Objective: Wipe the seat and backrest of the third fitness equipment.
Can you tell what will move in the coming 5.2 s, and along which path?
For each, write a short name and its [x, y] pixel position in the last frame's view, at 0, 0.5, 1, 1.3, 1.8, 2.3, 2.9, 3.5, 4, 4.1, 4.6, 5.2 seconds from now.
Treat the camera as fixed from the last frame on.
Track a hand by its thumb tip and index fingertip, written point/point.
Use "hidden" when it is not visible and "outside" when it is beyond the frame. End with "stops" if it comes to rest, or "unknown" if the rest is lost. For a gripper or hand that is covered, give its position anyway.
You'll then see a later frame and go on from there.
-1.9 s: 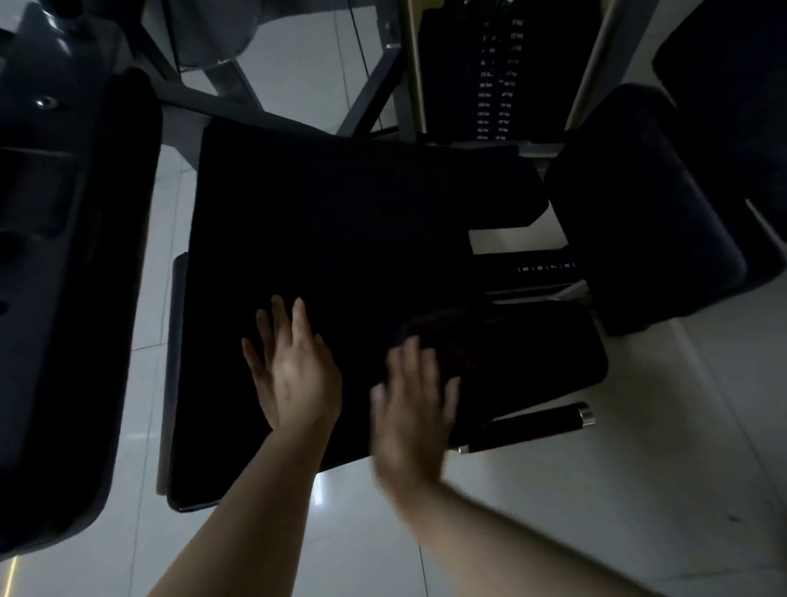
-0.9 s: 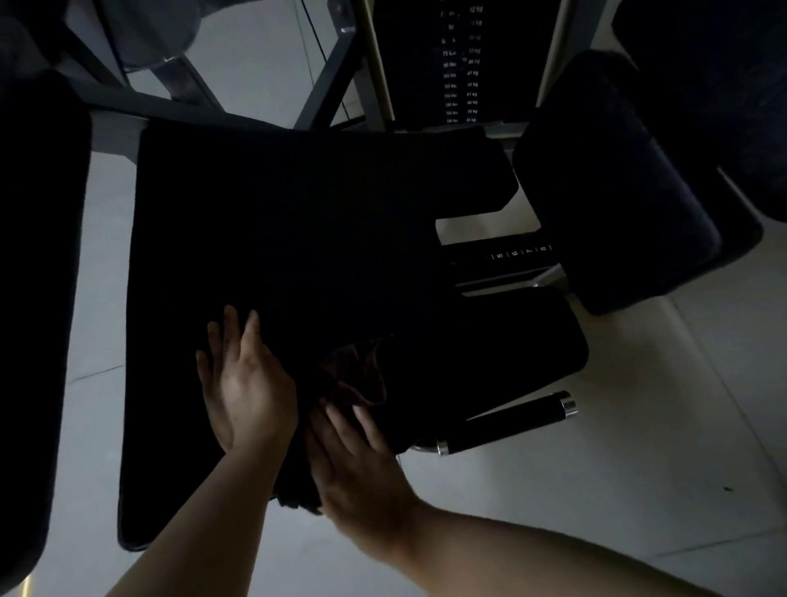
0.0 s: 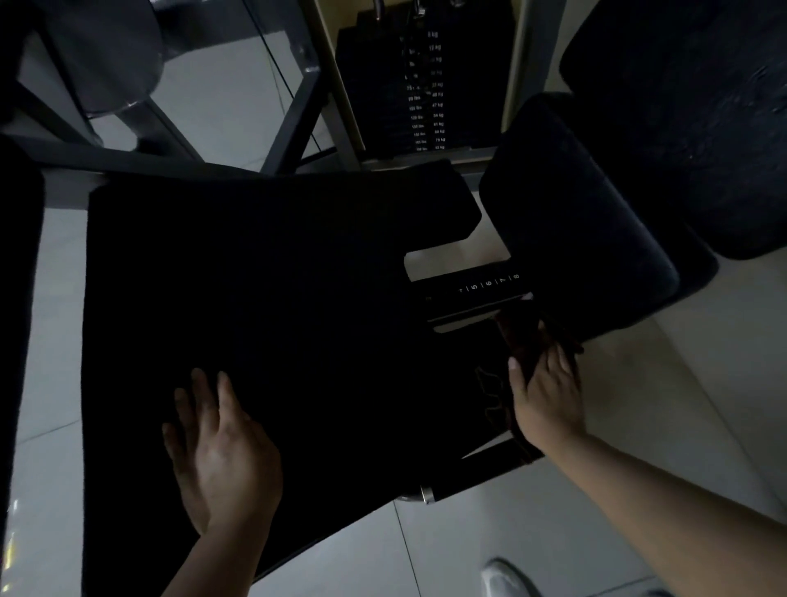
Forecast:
dark brown rag: [519, 363] [432, 365] [424, 348] [391, 293] [462, 324] [386, 312] [392, 257] [401, 234] [423, 225] [426, 218] [411, 208] [446, 204]
left hand: [239, 422]/[218, 376] [305, 313]/[257, 288] [308, 310]/[257, 285] [310, 313]/[261, 293] [309, 310]/[261, 285] [302, 277]/[258, 251] [302, 278]/[258, 251] [300, 288]/[261, 271] [302, 287]/[261, 269] [302, 288]/[261, 268] [303, 285]/[260, 266] [277, 226]/[234, 208]
right hand: [512, 357]/[543, 329] [409, 386]/[432, 350] [405, 335]/[432, 335] [382, 251]/[418, 231] [489, 348]/[442, 299] [345, 380]/[347, 321] [354, 328]/[375, 276] [379, 231]/[420, 232] [402, 222]/[431, 204] [414, 207]/[443, 192] [371, 211]/[400, 192] [445, 168]/[459, 178]

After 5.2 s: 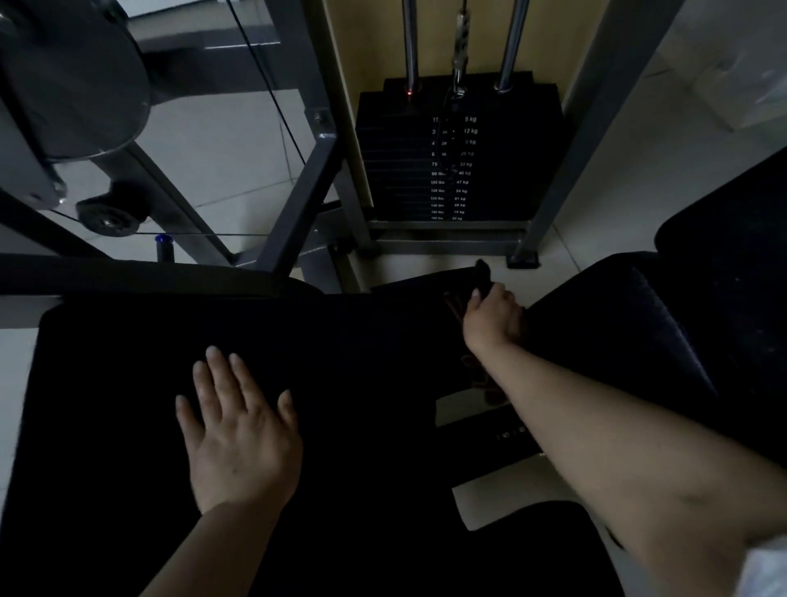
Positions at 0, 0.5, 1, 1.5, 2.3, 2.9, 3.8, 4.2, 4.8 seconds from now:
dark brown rag: [477, 326] [361, 319] [410, 303] [432, 316] [235, 309] [52, 351] [44, 421] [55, 412] [90, 512]
left hand: [281, 391]/[224, 356] [279, 389]/[231, 354] [279, 395]/[231, 371] [275, 394]/[229, 370] [142, 425]/[109, 390] [94, 437]/[70, 411] outside outside [91, 432]/[1, 428]
right hand: [480, 289]/[493, 296] [311, 314]/[327, 276] [384, 307]/[400, 287] [445, 290]/[452, 297] [193, 315]/[209, 301] [21, 378]/[10, 352] [38, 442]/outside [69, 426]/[38, 390] [237, 397]/[241, 342]

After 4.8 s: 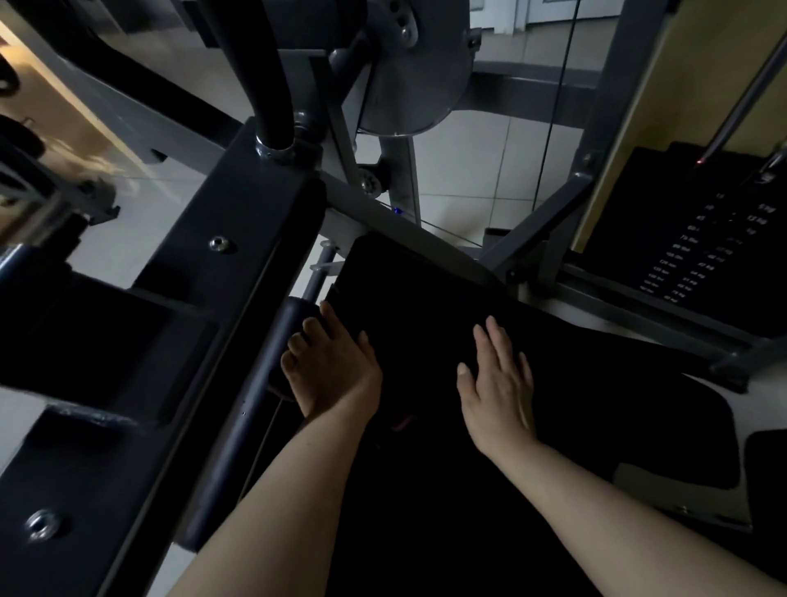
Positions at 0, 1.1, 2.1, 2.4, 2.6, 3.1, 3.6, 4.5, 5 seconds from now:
dark brown rag: [338, 382] [292, 578] [314, 587] outside outside outside outside outside outside
left hand: [361, 329]/[318, 298] [328, 520]/[285, 477] [313, 519]/[256, 483] outside [237, 544]/[215, 547] outside/[249, 556] outside outside unknown
right hand: [461, 359]/[477, 318] [431, 503]/[458, 436] [447, 510]/[461, 432] [435, 485]/[454, 433] [416, 498]/[458, 434] [407, 544]/[448, 472] outside/[431, 514] outside/[477, 563] outside

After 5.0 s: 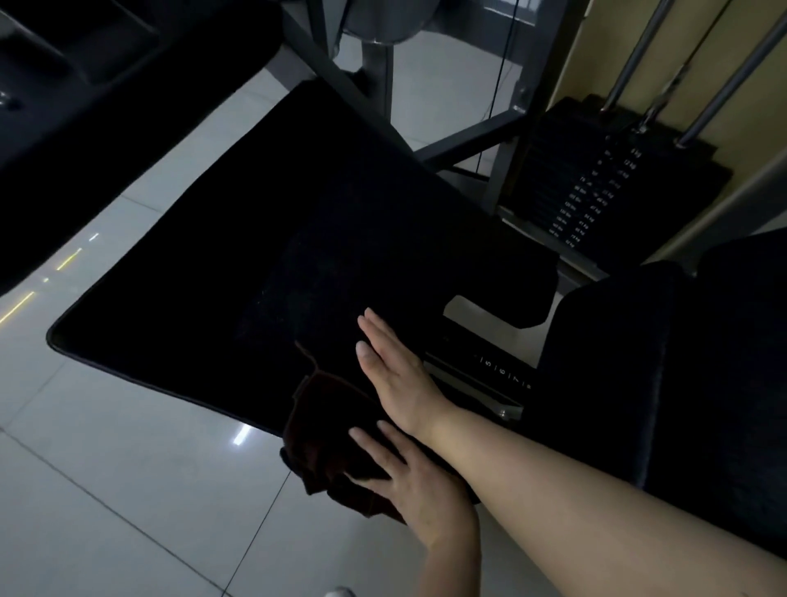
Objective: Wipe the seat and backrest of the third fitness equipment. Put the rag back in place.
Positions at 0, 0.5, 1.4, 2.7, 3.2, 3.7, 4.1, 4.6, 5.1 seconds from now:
dark brown rag: [302, 422] [381, 455] hidden hidden hidden hidden hidden hidden hidden
right hand: [357, 342]/[358, 312] [400, 339]/[398, 318] unknown

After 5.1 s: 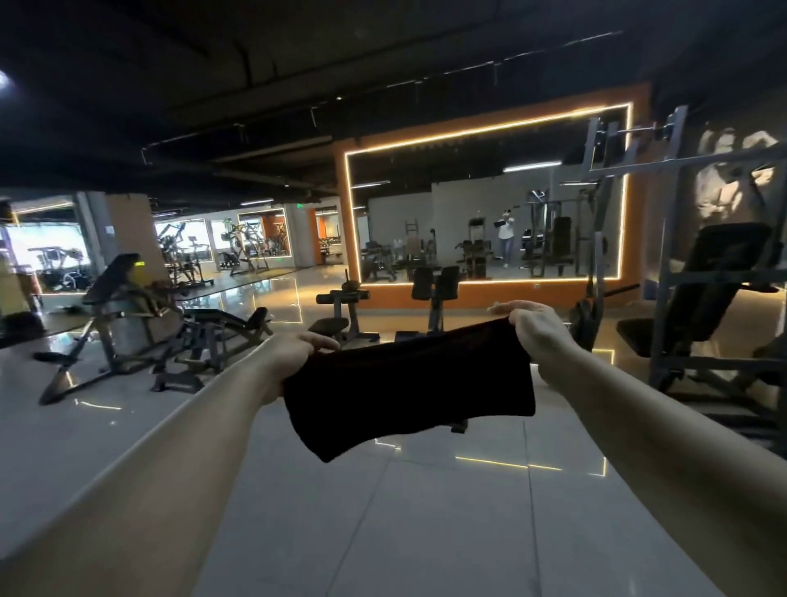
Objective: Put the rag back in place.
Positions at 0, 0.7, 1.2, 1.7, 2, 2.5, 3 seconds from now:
dark brown rag: [412, 382] [305, 339] [223, 389] [38, 415] [46, 393] [109, 319] outside
left hand: [318, 352]/[339, 349] [205, 329]/[181, 352] [178, 333]/[173, 343] [29, 368]/[36, 351] outside [100, 275]/[91, 266] outside
right hand: [519, 320]/[489, 315] [380, 296]/[385, 299] [234, 315]/[237, 324] [49, 386]/[53, 363] [92, 364]/[82, 363] [148, 227]/[115, 264] outside

